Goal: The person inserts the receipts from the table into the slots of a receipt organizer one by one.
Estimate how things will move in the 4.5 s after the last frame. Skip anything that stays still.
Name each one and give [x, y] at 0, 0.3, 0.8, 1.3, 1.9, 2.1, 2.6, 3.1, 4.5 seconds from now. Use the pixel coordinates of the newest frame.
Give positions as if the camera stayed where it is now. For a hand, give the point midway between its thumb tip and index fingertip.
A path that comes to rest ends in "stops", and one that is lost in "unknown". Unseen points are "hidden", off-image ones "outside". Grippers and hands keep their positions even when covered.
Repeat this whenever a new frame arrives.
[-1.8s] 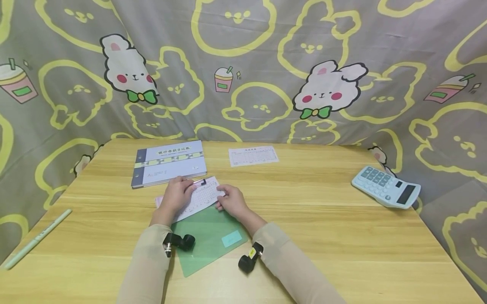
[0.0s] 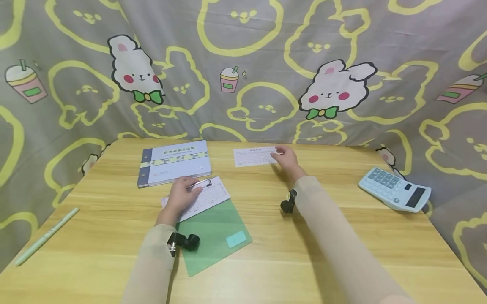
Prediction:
white paper receipt: [258, 156] [258, 156] [258, 157] [259, 161] [261, 163] [263, 164] [264, 166] [260, 170] [263, 178]
right hand: [274, 151] [278, 152] [271, 159] [273, 162] [276, 162] [278, 163] [282, 162] [280, 171] [284, 171]

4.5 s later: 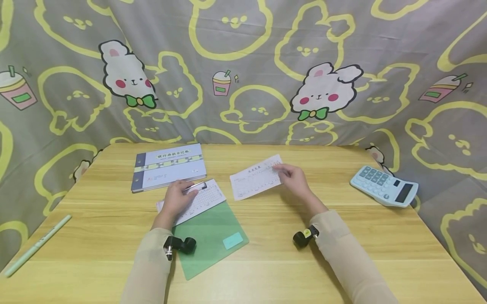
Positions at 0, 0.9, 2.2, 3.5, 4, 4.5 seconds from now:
white paper receipt: [257, 178] [226, 200] [212, 206] [205, 206] stops
right hand: [277, 172] [245, 187] [232, 193] [222, 201] stops

